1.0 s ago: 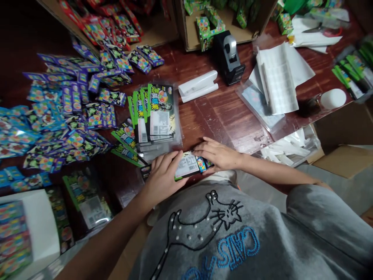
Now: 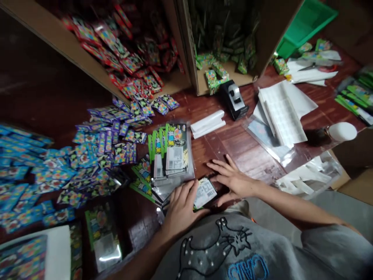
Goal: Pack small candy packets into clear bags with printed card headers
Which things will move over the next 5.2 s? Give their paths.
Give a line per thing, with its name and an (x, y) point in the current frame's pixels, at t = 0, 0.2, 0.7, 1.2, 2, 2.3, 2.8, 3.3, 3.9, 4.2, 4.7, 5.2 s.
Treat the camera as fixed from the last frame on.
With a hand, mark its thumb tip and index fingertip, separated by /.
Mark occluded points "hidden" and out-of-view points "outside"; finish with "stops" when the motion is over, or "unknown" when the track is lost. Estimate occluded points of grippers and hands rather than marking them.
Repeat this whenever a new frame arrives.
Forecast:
clear bag with green and black printed card: (189, 201) (189, 199) (189, 199) (189, 199) (189, 199) (189, 199) (189, 199) (189, 199) (189, 199) (189, 199) (189, 199) (189, 191)
red candy packets: hidden hidden hidden (157, 85) (210, 141) (222, 152) (222, 162) (226, 158) (226, 162) stops
green candy packets: hidden hidden hidden hidden hidden (206, 82) (240, 140) (246, 155) (238, 159) (237, 161) (237, 151) (237, 162)
left hand: (204, 205)/(199, 180) (189, 163)/(188, 146) (164, 92)/(158, 70) (163, 94)/(157, 83) (215, 150)/(209, 128) (228, 157)/(220, 144) (229, 176)/(223, 149) (233, 166)/(226, 142) (226, 171)/(225, 145) (225, 172)/(225, 144) (227, 171)/(224, 147) (209, 201)/(205, 169)
right hand: (218, 201)/(211, 177) (221, 142)/(221, 121) (195, 113)/(195, 100) unknown

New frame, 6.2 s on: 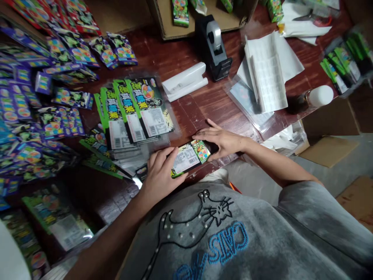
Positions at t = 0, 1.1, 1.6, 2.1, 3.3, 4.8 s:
clear bag with green and black printed card: (172, 165) (180, 149) (170, 161) (167, 163) stops
curled white sticker backing sheet: (185, 82) (185, 82) (185, 82) (185, 82) (182, 100) (194, 121)
left hand: (184, 169)/(181, 148) (180, 145)/(157, 123) (152, 147)/(150, 140) (140, 141)/(144, 139) (162, 91)/(152, 71) (182, 106)/(179, 110)
right hand: (209, 162)/(192, 139) (188, 131)/(181, 115) (171, 143)/(163, 134) (162, 140)/(157, 131) (173, 83)/(170, 73) (181, 87)/(168, 49)

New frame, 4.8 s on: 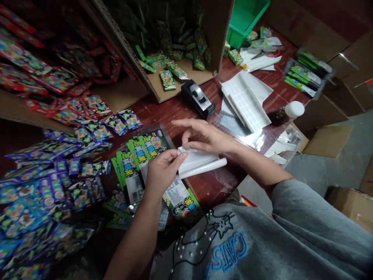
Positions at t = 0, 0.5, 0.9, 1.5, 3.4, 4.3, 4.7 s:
clear bag with green and black printed card: (181, 200) (181, 200) (188, 201) (185, 215) (183, 192) (188, 210) (186, 216)
curled white sticker backing sheet: (200, 162) (280, 142) hidden hidden hidden hidden hidden
left hand: (188, 154)/(185, 155) (185, 165)/(178, 153) (171, 186)/(169, 184) (168, 208)/(166, 203) (183, 221)/(161, 206) (167, 205)/(165, 202) (164, 209)/(165, 204)
right hand: (187, 149)/(172, 125) (288, 135)/(321, 117) unknown

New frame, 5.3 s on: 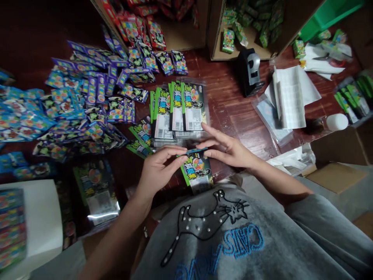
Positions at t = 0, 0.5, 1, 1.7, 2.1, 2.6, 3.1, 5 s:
clear bag with green and black printed card: (196, 170) (197, 174) (196, 180) (82, 191) stops
clear bag with green and black printed card: (194, 107) (194, 107) (194, 107) (192, 111) (194, 117) (200, 137) (188, 169) (160, 153)
left hand: (186, 157)/(186, 153) (186, 159)/(187, 156) (184, 167)/(186, 164) (118, 178)/(90, 165) (195, 117)/(181, 106) (199, 135)/(203, 128) (195, 169)/(190, 158) (59, 122)/(48, 90)
right hand: (207, 154)/(199, 125) (194, 158)/(191, 144) (198, 164)/(191, 160) (173, 150)/(171, 115) (208, 142)/(201, 140) (212, 133)/(210, 115) (193, 164)/(190, 165) (25, 115)/(33, 100)

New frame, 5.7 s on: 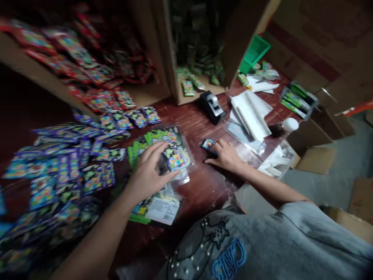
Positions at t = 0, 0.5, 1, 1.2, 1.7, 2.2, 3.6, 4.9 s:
clear bag with green and black printed card: (154, 208) (154, 208) (150, 206) (151, 207) (180, 190) (182, 192) (188, 189) (188, 189)
purple candy packets: (174, 158) (199, 155) (192, 152) (193, 153) (203, 170) (208, 174) hidden hidden
blue candy packets: (209, 145) (211, 141) (199, 158) (200, 158) (210, 176) (217, 171) hidden hidden
red candy packets: hidden hidden hidden hidden hidden hidden (128, 102) (216, 152)
green candy packets: hidden hidden hidden hidden hidden hidden (184, 82) (230, 147)
left hand: (174, 168)/(168, 142) (203, 163)/(196, 134) (159, 211)/(173, 180) (158, 217)/(174, 192) (194, 194)/(188, 172) (199, 195)/(192, 173) (134, 111)/(130, 88) (220, 156)/(214, 138)
right hand: (206, 157)/(212, 148) (214, 150)/(199, 132) (199, 167)/(188, 153) (202, 167)/(191, 152) (212, 186)/(201, 171) (224, 181)/(209, 163) (186, 96)/(180, 75) (227, 158)/(231, 133)

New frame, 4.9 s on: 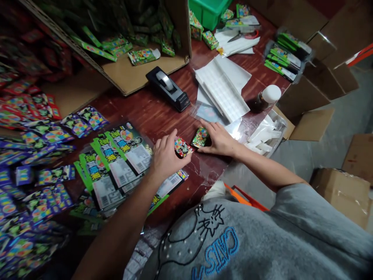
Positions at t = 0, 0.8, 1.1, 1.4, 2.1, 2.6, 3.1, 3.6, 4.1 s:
clear bag with green and black printed card: (161, 191) (161, 191) (161, 191) (161, 191) (161, 191) (161, 185) (169, 184) (165, 177) (177, 180)
red candy packets: (182, 147) (183, 147) (186, 148) (184, 149) (185, 175) (181, 166) hidden hidden hidden
green candy packets: (200, 138) (206, 143) (195, 144) (194, 146) (194, 169) (192, 164) (189, 165) (180, 151) hidden
left hand: (187, 151)/(177, 131) (187, 155)/(178, 131) (189, 158)/(181, 134) (186, 173)/(170, 139) (172, 195)/(169, 172) (176, 187)/(164, 164) (182, 184)/(173, 164) (177, 175)/(160, 157) (166, 167)/(154, 158)
right hand: (198, 151)/(197, 120) (207, 157)/(192, 135) (195, 162)/(180, 130) (193, 162)/(179, 136) (194, 184)/(173, 166) (191, 178)/(172, 155) (199, 174)/(179, 154) (189, 161)/(171, 143) (174, 161)/(169, 153)

